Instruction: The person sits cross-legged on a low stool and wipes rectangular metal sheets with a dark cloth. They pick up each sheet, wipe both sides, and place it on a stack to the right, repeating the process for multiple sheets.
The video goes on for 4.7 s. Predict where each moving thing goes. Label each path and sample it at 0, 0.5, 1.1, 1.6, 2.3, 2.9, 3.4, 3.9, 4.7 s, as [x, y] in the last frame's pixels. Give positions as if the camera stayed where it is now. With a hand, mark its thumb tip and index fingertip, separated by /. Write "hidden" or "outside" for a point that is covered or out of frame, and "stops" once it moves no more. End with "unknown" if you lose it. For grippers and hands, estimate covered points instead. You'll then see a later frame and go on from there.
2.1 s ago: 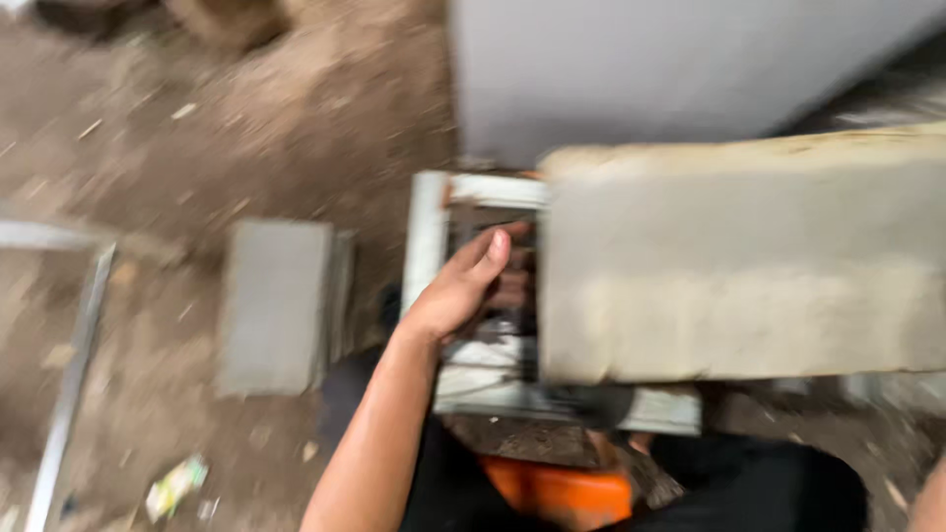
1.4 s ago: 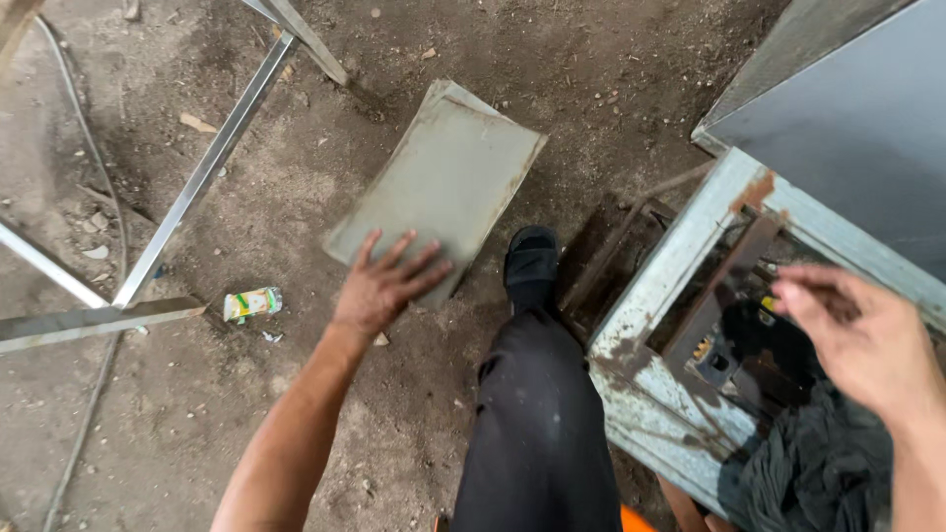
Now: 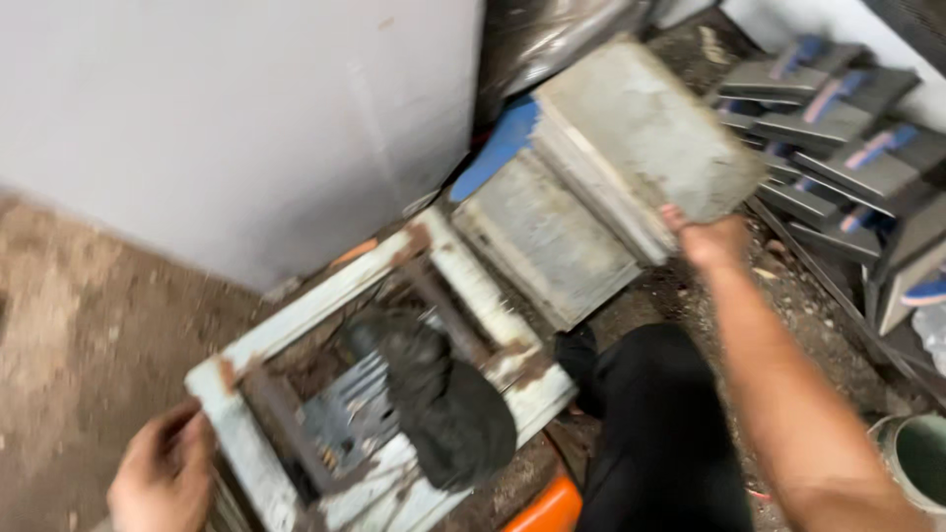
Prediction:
gray metal sheet with dark stain: [650, 133] [654, 144] [646, 149] [587, 178] [437, 353] [451, 368] [475, 362] [462, 370] [454, 369]
dark cloth: [436, 402] [436, 402] [436, 402] [436, 402] outside outside [280, 477] [395, 397] [468, 389]
left hand: [190, 410]/[168, 402] [623, 190]/[601, 204] [641, 211]/[613, 224] [427, 198]/[449, 205] outside outside [298, 485]/[263, 448] [415, 402]/[349, 350] [486, 411]/[466, 389]
right hand: [662, 205]/[714, 202] [678, 238]/[690, 249] [722, 193]/[751, 190] [744, 138]/[738, 148] [543, 354]/[533, 354] [540, 348]/[572, 318] [551, 343]/[561, 331] [517, 315]/[548, 302] [524, 322]/[521, 315]

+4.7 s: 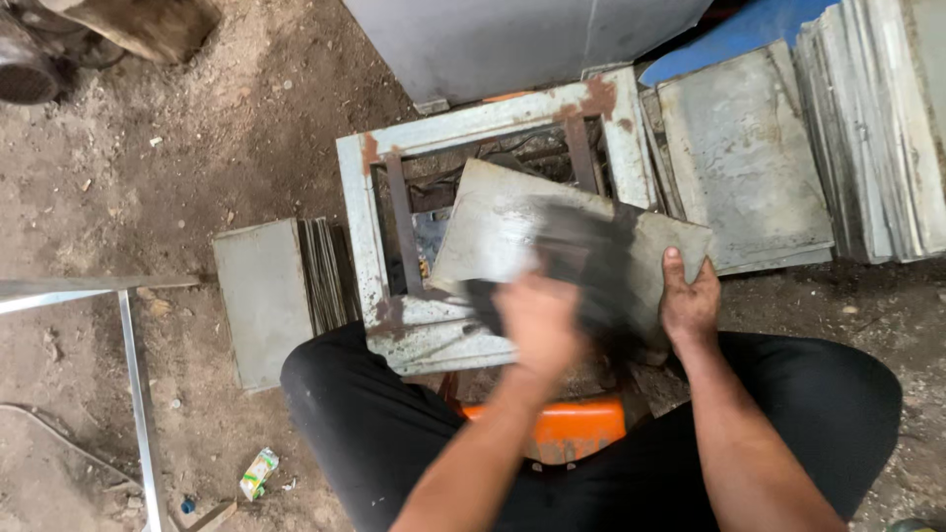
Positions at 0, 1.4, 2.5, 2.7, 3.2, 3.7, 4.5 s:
gray metal sheet with dark stain: [569, 256] [574, 269] [559, 266] [570, 275] [565, 264] [565, 257] [587, 267]
dark cloth: [573, 281] [608, 276] [601, 250] [500, 192] [531, 293] [599, 333] [537, 408]
left hand: [579, 310]/[573, 279] [581, 309]/[592, 269] [627, 289]/[621, 227] [488, 189]/[450, 147] [497, 317]/[479, 273] [605, 362]/[592, 326] [506, 425]/[511, 366]
right hand: [672, 245]/[670, 237] [683, 278]/[695, 274] [635, 280]/[665, 253] [638, 278]/[667, 267] [644, 269]/[662, 254] [643, 262]/[665, 242] [687, 230]/[710, 223]

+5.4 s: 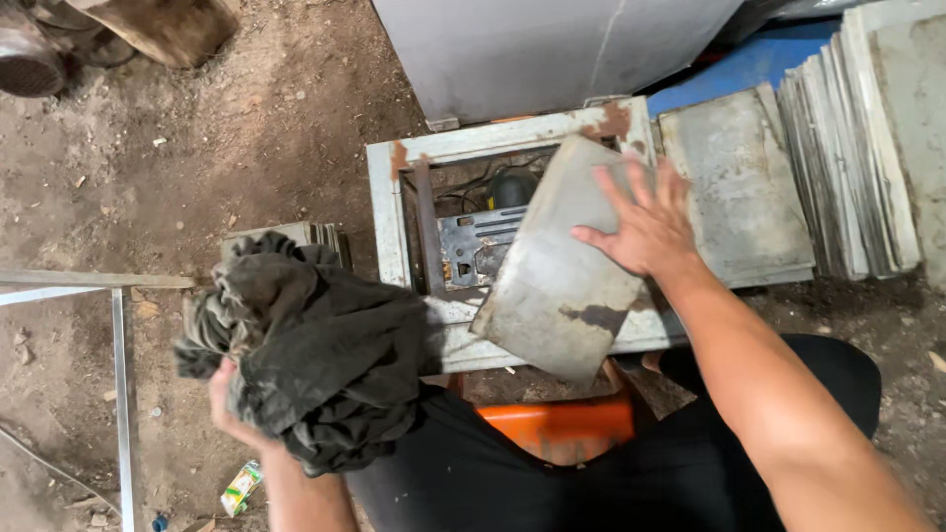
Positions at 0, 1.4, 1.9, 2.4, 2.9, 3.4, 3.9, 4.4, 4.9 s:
gray metal sheet with dark stain: [566, 259] [608, 278] [609, 280] [605, 283] [606, 277] [570, 286] [577, 276] [577, 281] [567, 286]
dark cloth: [313, 352] [565, 272] [546, 239] [520, 220] [455, 306] [294, 280] [464, 281] [468, 311] [594, 344]
left hand: [228, 353]/[260, 300] [625, 280]/[628, 244] [587, 245]/[589, 210] [540, 220]/[523, 175] [461, 321]/[443, 288] [273, 270]/[251, 250] [489, 284]/[465, 246] [478, 317]/[458, 278] [587, 360]/[590, 314]
right hand: [569, 232]/[597, 163] [661, 306]/[681, 282] [659, 309]/[677, 289] [655, 305]/[673, 288] [672, 290]/[692, 281] [678, 326]/[651, 340] [632, 267]/[722, 237] [627, 269]/[686, 276] [630, 262]/[683, 271]

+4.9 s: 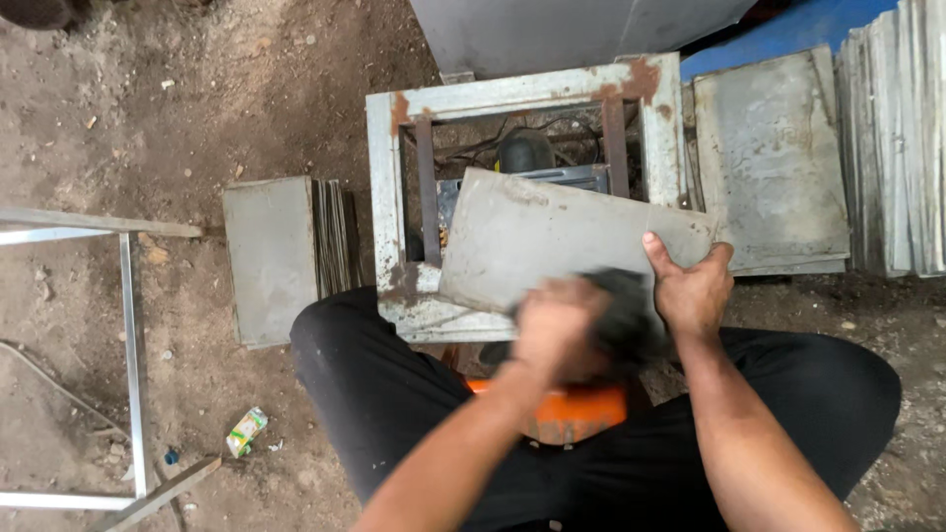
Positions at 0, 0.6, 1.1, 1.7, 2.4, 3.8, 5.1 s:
gray metal sheet with dark stain: [576, 259] [576, 255] [579, 260] [583, 255] [578, 252] [595, 230] [603, 244]
dark cloth: [599, 322] [591, 260] [545, 236] [542, 236] [583, 285] [332, 290] [547, 295]
left hand: [590, 338]/[597, 291] [652, 270]/[644, 211] [581, 233]/[574, 206] [581, 235]/[574, 218] [630, 272]/[614, 238] [311, 247]/[301, 213] [577, 294]/[547, 255]
right hand: [647, 238]/[704, 251] [655, 248]/[699, 244] [647, 249]/[708, 253] [651, 241]/[707, 250] [662, 231]/[708, 239] [580, 284]/[591, 232] [621, 276]/[687, 228]

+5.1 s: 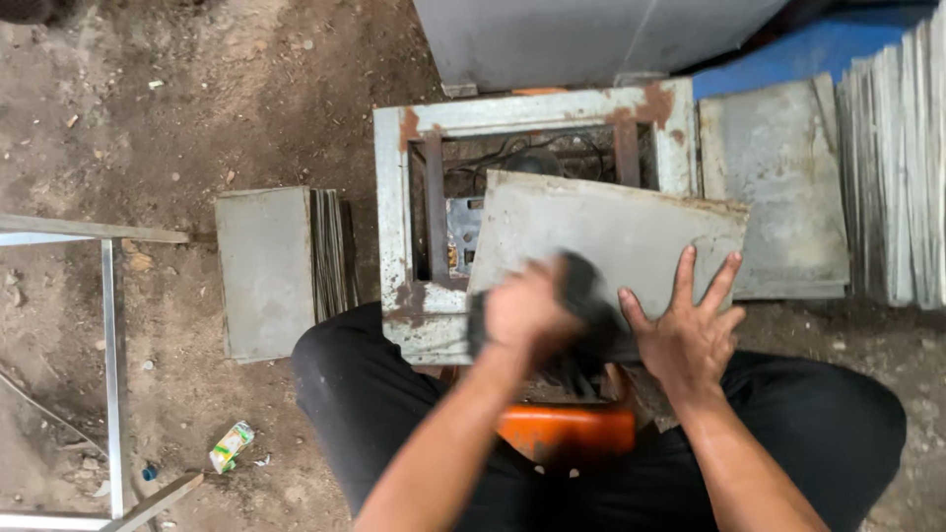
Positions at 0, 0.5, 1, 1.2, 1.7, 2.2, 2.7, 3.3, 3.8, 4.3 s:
gray metal sheet with dark stain: [606, 266] [609, 257] [626, 287] [622, 294] [630, 291] [631, 296] [626, 294] [618, 287] [641, 261] [629, 277]
dark cloth: [550, 318] [545, 310] [507, 266] [525, 272] [518, 256] [509, 264] [493, 280] [466, 308] [503, 337] [332, 224]
left hand: [581, 317]/[550, 276] [593, 302]/[610, 250] [529, 222]/[504, 180] [617, 242]/[611, 226] [580, 224]/[567, 189] [539, 197]/[525, 161] [512, 246]/[501, 201] [469, 289]/[456, 245] [487, 318]/[478, 287] [281, 198]/[262, 175]
right hand: [624, 299]/[690, 252] [632, 292]/[697, 244] [614, 284]/[661, 226] [639, 276]/[661, 229] [649, 272]/[662, 233] [652, 272]/[691, 231] [657, 268]/[686, 229] [654, 262]/[684, 221] [672, 231]/[713, 193] [616, 359]/[614, 319]

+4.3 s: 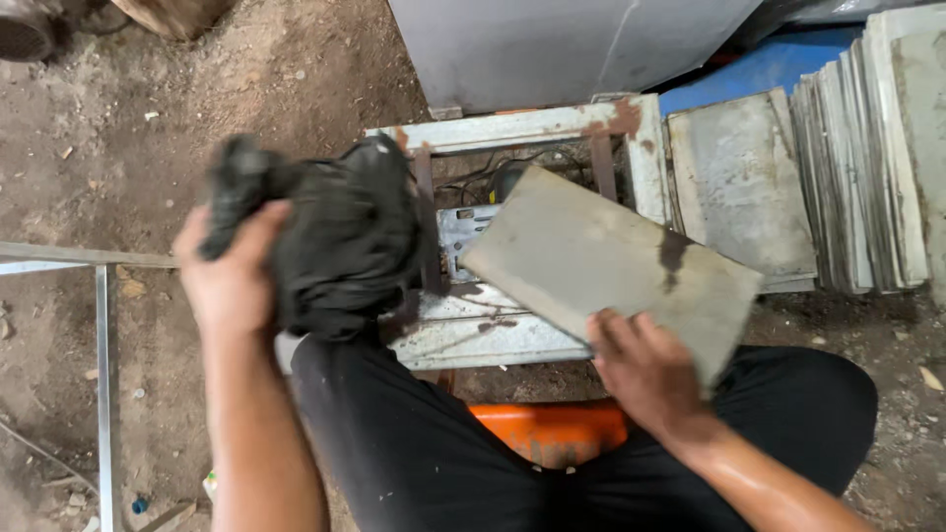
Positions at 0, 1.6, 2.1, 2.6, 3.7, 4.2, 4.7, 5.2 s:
gray metal sheet with dark stain: [609, 278] [582, 293] [643, 278] [538, 210] [274, 296] stops
dark cloth: [328, 236] [506, 242] [629, 351] hidden [562, 281] stops
left hand: [281, 210]/[263, 190] [529, 246]/[501, 208] [650, 384]/[636, 308] [468, 353]/[492, 295] [236, 362]/[232, 392] [235, 353]/[209, 404] [225, 278]/[228, 295] [239, 277]/[233, 288]
right hand: [602, 356]/[597, 317] [647, 296]/[672, 290] [744, 277]/[760, 267] [479, 377]/[474, 353] [567, 299]/[570, 283] [395, 284]/[399, 278] [254, 263]/[295, 269] [266, 250]/[293, 259]

